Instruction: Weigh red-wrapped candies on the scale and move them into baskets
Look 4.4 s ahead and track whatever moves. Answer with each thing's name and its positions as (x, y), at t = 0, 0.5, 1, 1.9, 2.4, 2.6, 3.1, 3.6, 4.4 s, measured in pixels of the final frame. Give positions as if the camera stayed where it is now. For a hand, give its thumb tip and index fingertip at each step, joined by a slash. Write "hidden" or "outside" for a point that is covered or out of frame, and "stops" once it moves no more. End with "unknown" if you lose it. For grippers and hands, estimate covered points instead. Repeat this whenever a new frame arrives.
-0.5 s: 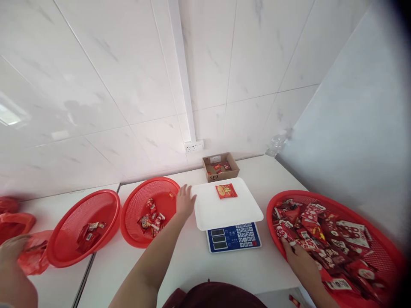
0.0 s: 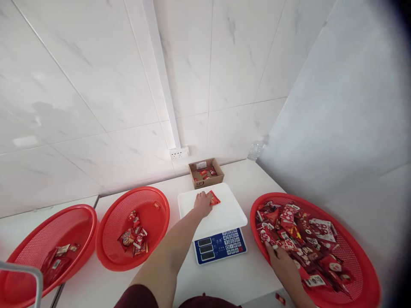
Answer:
red and yellow snack packet: (213, 198) (153, 212) (147, 219) stops
red packet with white lettering: hidden hidden (228, 241) (209, 194) stops
dark candy with red ends: hidden hidden (239, 261) (214, 243) (214, 266) (219, 267) (200, 249) (197, 264) (191, 265)
left hand: (211, 206)/(212, 195) (160, 214)/(150, 206) (220, 246)/(224, 245) (191, 232)/(191, 232) (216, 261)/(212, 267) (217, 258)/(212, 266) (196, 242)/(197, 245) (196, 252)/(196, 250) (190, 255)/(190, 251)
right hand: (266, 246)/(264, 246) (266, 244)/(267, 254) (235, 253)/(238, 268) (207, 232)/(204, 237) (209, 270)/(211, 235) (216, 263)/(213, 244) (270, 245)/(261, 235) (292, 244)/(287, 241) (272, 246)/(266, 244)

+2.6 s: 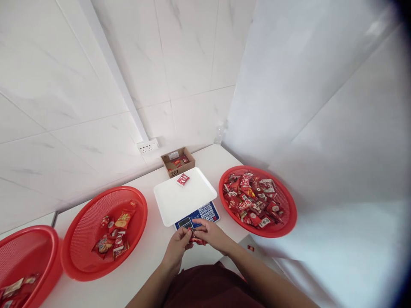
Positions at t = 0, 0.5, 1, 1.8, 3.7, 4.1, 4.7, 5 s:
dark candy with red ends: (196, 236) (178, 228) (177, 240) (172, 244) (177, 246) (175, 247) (172, 248) (168, 252)
dark red square candy packet: hidden hidden hidden hidden hidden hidden (185, 200) (176, 203)
left hand: (192, 229)/(190, 238) (173, 222)/(174, 225) (174, 231)/(175, 229) (170, 235)/(170, 233) (175, 237)/(174, 234) (174, 237)/(173, 236) (170, 239)/(169, 238) (166, 242)/(165, 241)
right hand: (193, 233)/(190, 220) (233, 207)/(228, 202) (248, 202)/(246, 202) (236, 208)/(233, 208) (233, 195)/(232, 195) unknown

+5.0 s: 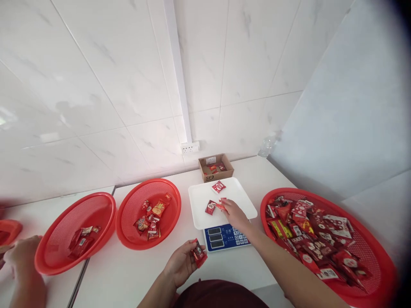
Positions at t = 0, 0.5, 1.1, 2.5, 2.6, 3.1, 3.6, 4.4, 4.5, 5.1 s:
red packet with white lettering: (218, 187) (218, 187) (218, 187) (223, 195) stops
dark candy with red ends: (198, 253) (198, 252) (198, 250) (186, 240) (162, 221) (191, 238) (220, 263) (221, 268) (220, 266) (204, 246)
small orange-red candy: (220, 205) (223, 202) (219, 207) (219, 215) (220, 215) (224, 213) stops
left hand: (198, 243)/(196, 242) (197, 242)/(196, 240) (197, 241)/(196, 240) (184, 224)/(183, 226) (161, 211)/(160, 213) (194, 236)/(191, 222) (228, 266)/(225, 257) (222, 257)/(224, 270) (221, 256)/(222, 268) (202, 238)/(205, 248)
right hand: (222, 208)/(217, 205) (227, 205)/(224, 203) (225, 209)/(220, 202) (214, 213)/(212, 200) (210, 212)/(208, 198) (228, 237)/(225, 228) (223, 254)/(228, 265) (221, 253)/(225, 272) (220, 252)/(224, 270) (225, 209)/(225, 202)

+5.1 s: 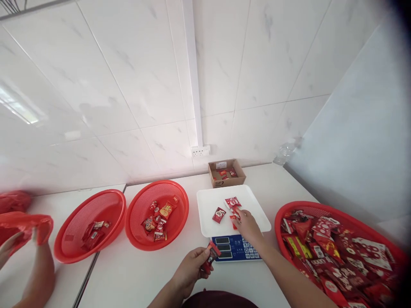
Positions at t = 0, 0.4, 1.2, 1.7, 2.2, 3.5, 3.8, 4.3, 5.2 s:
dark candy with red ends: (211, 256) (211, 251) (212, 252) (214, 259) (214, 260) (211, 258) (211, 258) (231, 272) (244, 298)
left hand: (210, 247)/(212, 258) (209, 242)/(212, 253) (211, 243)/(213, 254) (213, 252)/(215, 261) (213, 251)/(216, 261) (209, 250)/(212, 260) (210, 250)/(212, 260) (233, 261)/(231, 275) (243, 278)/(236, 299)
right hand: (235, 217)/(235, 210) (218, 217)/(217, 207) (231, 219)/(231, 208) (233, 220)/(233, 222) (235, 223)/(232, 218) (226, 215)/(223, 209) (242, 216)/(239, 209) (234, 261)/(235, 283) (247, 287)/outside

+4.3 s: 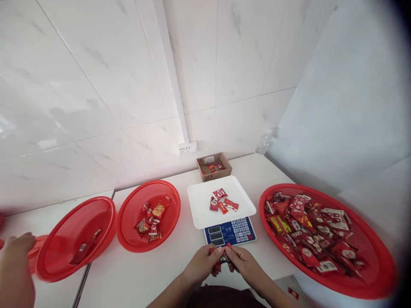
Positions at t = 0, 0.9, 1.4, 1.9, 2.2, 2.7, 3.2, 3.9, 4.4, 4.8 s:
dark candy with red ends: (222, 256) (234, 277) (230, 275) (222, 258) (219, 252) (225, 208) (222, 200) stops
left hand: (223, 245)/(222, 259) (233, 259)/(229, 279) (233, 264)/(227, 278) (220, 255)/(222, 253) (222, 254)/(220, 246) (204, 236)/(203, 234) (202, 237)/(202, 238) (203, 243)/(204, 242) (204, 245)/(205, 245) (206, 245)/(206, 244)
right hand: (224, 246)/(226, 265) (236, 266)/(232, 290) (232, 269)/(230, 276) (228, 259)/(221, 250) (221, 250)/(222, 253) (225, 212)/(224, 215) (227, 201)/(221, 200) (228, 210)/(226, 207) (230, 212)/(226, 207) (220, 217)/(216, 211)

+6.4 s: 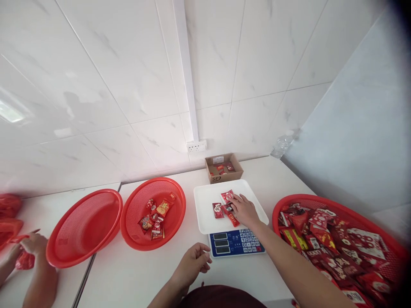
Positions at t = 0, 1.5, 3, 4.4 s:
round red plastic basket: (153, 214) (153, 214) (81, 272) (80, 273)
red and yellow snack packet: (164, 206) (164, 206) (85, 261) (86, 263)
left hand: (211, 254)/(211, 252) (193, 237)/(193, 229) (133, 219)/(130, 215) (221, 224)/(220, 211)
right hand: (233, 204)/(228, 199) (235, 226)/(230, 217) (242, 240)/(239, 235) (244, 248)/(238, 242)

